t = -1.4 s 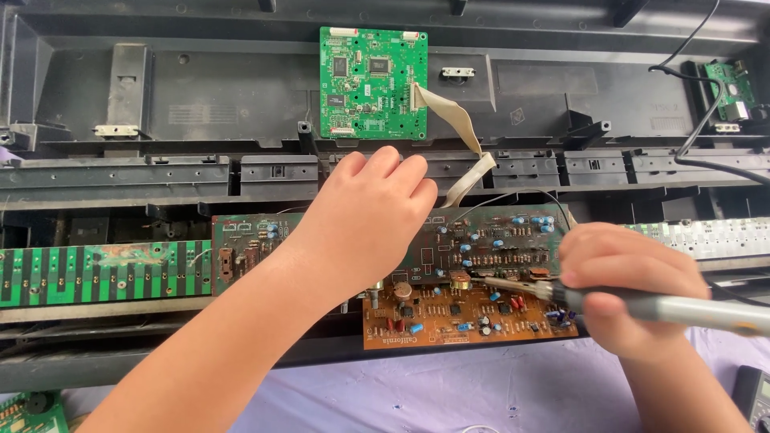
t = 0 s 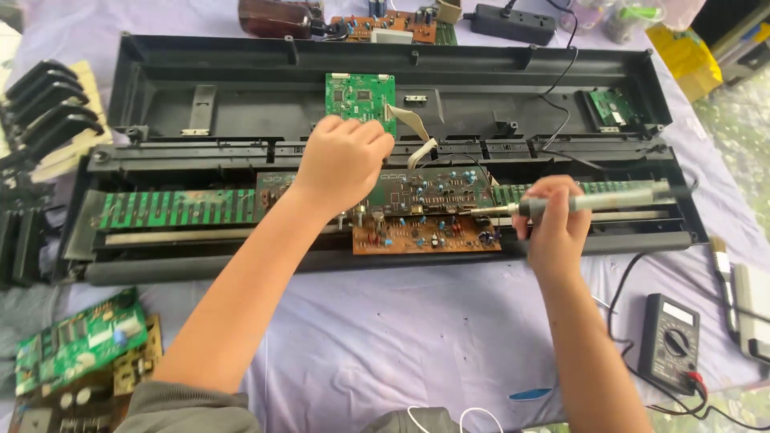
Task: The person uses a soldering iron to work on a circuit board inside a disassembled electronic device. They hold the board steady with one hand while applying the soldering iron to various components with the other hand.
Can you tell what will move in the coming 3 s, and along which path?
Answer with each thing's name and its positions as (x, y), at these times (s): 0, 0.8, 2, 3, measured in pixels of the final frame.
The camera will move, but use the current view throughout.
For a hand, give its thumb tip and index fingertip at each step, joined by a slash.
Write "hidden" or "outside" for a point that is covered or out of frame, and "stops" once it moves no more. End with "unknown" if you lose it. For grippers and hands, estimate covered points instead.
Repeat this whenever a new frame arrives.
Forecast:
grey and white soldering iron: (577, 202) (600, 237) (605, 235) (610, 229)
long brown circuit board with blue capacitors: (426, 235) (433, 248) (432, 256) (449, 273)
left hand: (379, 145)/(378, 152) (408, 260)/(400, 249) (385, 261)/(396, 263) (393, 285)/(411, 289)
right hand: (563, 184)/(531, 198) (550, 213)/(557, 218) (568, 210)/(568, 213) (591, 206)/(588, 212)

